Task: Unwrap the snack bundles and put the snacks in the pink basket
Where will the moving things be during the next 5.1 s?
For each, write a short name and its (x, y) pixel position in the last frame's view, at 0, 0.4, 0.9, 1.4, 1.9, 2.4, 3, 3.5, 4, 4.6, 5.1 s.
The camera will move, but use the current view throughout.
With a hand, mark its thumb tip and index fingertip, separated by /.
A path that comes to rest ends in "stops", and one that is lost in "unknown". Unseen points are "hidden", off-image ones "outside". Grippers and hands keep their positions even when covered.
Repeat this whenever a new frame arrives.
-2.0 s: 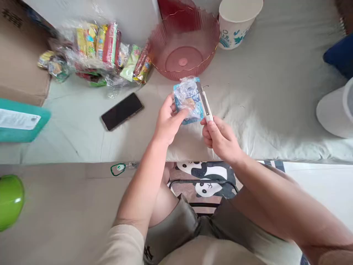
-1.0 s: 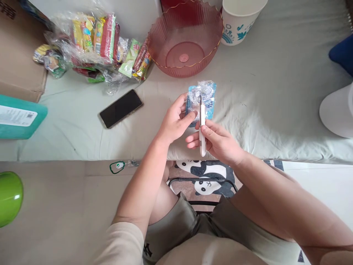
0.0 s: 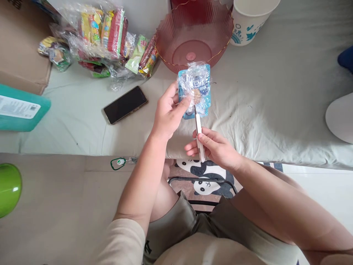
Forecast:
blue snack packets: (195, 91) (186, 84) (164, 76) (200, 106) (198, 101) (198, 114) (209, 129) (208, 136) (205, 127) (176, 96) (181, 93)
clear plastic wrap: (194, 84) (183, 78) (161, 77) (200, 102) (199, 109) (192, 128) (201, 136) (202, 137) (217, 117) (175, 87) (182, 83)
white utility knife: (199, 135) (196, 137) (217, 116) (226, 115) (230, 118) stops
left hand: (195, 94)/(192, 81) (186, 85)/(182, 68) (140, 75)/(159, 75) (198, 109)/(196, 95) (192, 96)/(190, 92) (201, 111)/(200, 99) (214, 132)/(215, 112) (209, 139)/(215, 122) (207, 126)/(209, 113) (176, 91)/(172, 84) (181, 90)/(176, 80)
right hand: (197, 133)/(194, 139) (193, 137)/(192, 141) (217, 123)/(215, 121) (215, 121)/(216, 116) (207, 130)/(210, 136) (227, 117)/(230, 113) (228, 108)/(229, 114) (223, 110)/(221, 114) (241, 95)/(239, 104) (203, 72)/(203, 73) (241, 46)/(243, 29)

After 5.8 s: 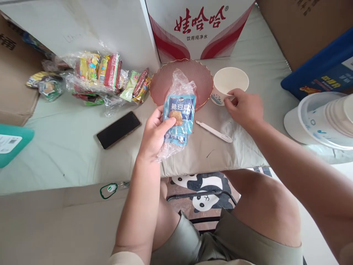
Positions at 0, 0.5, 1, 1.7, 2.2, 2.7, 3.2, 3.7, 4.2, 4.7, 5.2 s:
blue snack packets: (179, 119) (206, 131) (217, 127) (215, 126) (202, 136) (196, 140) (233, 99) (178, 99) stops
clear plastic wrap: (178, 112) (207, 116) (225, 110) (192, 125) (185, 111) (151, 133) (145, 137) (138, 150) (190, 163) (198, 128) (185, 130)
left hand: (178, 118)/(172, 108) (202, 126)/(204, 119) (223, 135)/(208, 136) (175, 106)/(180, 124) (192, 117)/(170, 135) (203, 111)/(171, 132) (92, 121)/(95, 138) (129, 110)/(124, 134) (199, 123)/(185, 142) (181, 113)/(174, 120) (153, 107)/(153, 116)
right hand: (225, 100)/(227, 96) (214, 128)/(204, 132) (211, 134)/(218, 132) (223, 125)/(218, 126) (221, 122)/(194, 134) (201, 134)/(193, 137) (222, 105)/(224, 95) (189, 96)/(187, 85) unknown

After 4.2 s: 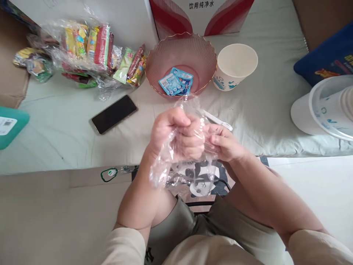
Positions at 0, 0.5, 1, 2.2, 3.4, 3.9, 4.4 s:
clear plastic wrap: (185, 147) (196, 113) (182, 115) (179, 107) (204, 109) (196, 107) (182, 107)
left hand: (196, 103)/(180, 126) (178, 94)/(171, 104) (147, 87)/(147, 98) (122, 78)/(129, 99) (146, 97)/(151, 114) (110, 94)/(146, 117) (143, 96)/(134, 71)

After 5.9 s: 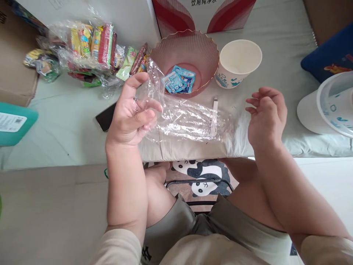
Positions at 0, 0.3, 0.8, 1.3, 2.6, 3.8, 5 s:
clear plastic wrap: (185, 118) (189, 132) (191, 126) (236, 90) (210, 119) (214, 125) (203, 131)
left hand: (156, 116)/(146, 78) (176, 125)/(177, 96) (157, 99)/(157, 84) (218, 127)/(207, 73) (200, 103)/(195, 105) (193, 112)/(188, 113) (198, 125)/(202, 102)
right hand: (255, 98)/(253, 95) (217, 130)/(208, 107) (212, 120)/(218, 126) (250, 106)/(248, 116) (227, 129)/(232, 108) (234, 113)/(234, 116) (198, 150)/(202, 147)

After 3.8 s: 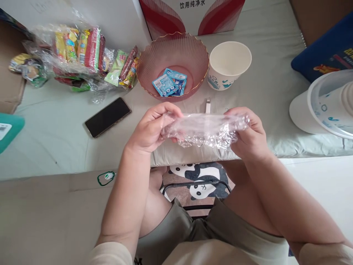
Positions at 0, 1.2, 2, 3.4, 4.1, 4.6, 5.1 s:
clear plastic wrap: (204, 130) (195, 135) (189, 125) (203, 128) (251, 60) hidden hidden
left hand: (181, 116)/(177, 118) (189, 130)/(192, 106) (183, 114)/(175, 96) (202, 130)/(201, 113) (190, 111)/(187, 110) (183, 107)/(181, 107) (172, 102)/(172, 105)
right hand: (224, 117)/(224, 119) (190, 156)/(195, 152) (189, 157)/(192, 146) (204, 125)/(210, 125) (249, 61)/(250, 59) (220, 63)/(222, 67) unknown

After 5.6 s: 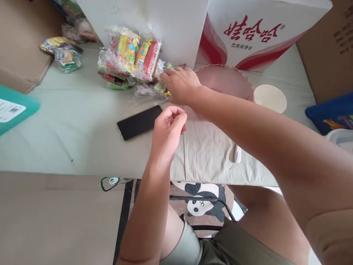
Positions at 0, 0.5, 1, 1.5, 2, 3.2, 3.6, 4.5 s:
white utility knife: (238, 154) (238, 154) (238, 154) (238, 154) (238, 154) (238, 154) (238, 154) (235, 138)
wrapped bundle of sausage snacks with green packet: (167, 82) (173, 72) (246, 125) (223, 144) (234, 142) (242, 155) (238, 156) (227, 142)
left hand: (186, 116)/(184, 118) (181, 117)/(181, 122) (217, 119)/(216, 114) (229, 135)/(210, 115) (243, 154)/(230, 131) (249, 174)/(243, 137) (241, 174)/(243, 136) (227, 158)/(230, 136)
right hand: (172, 98)/(162, 87) (172, 87)/(164, 68) unknown

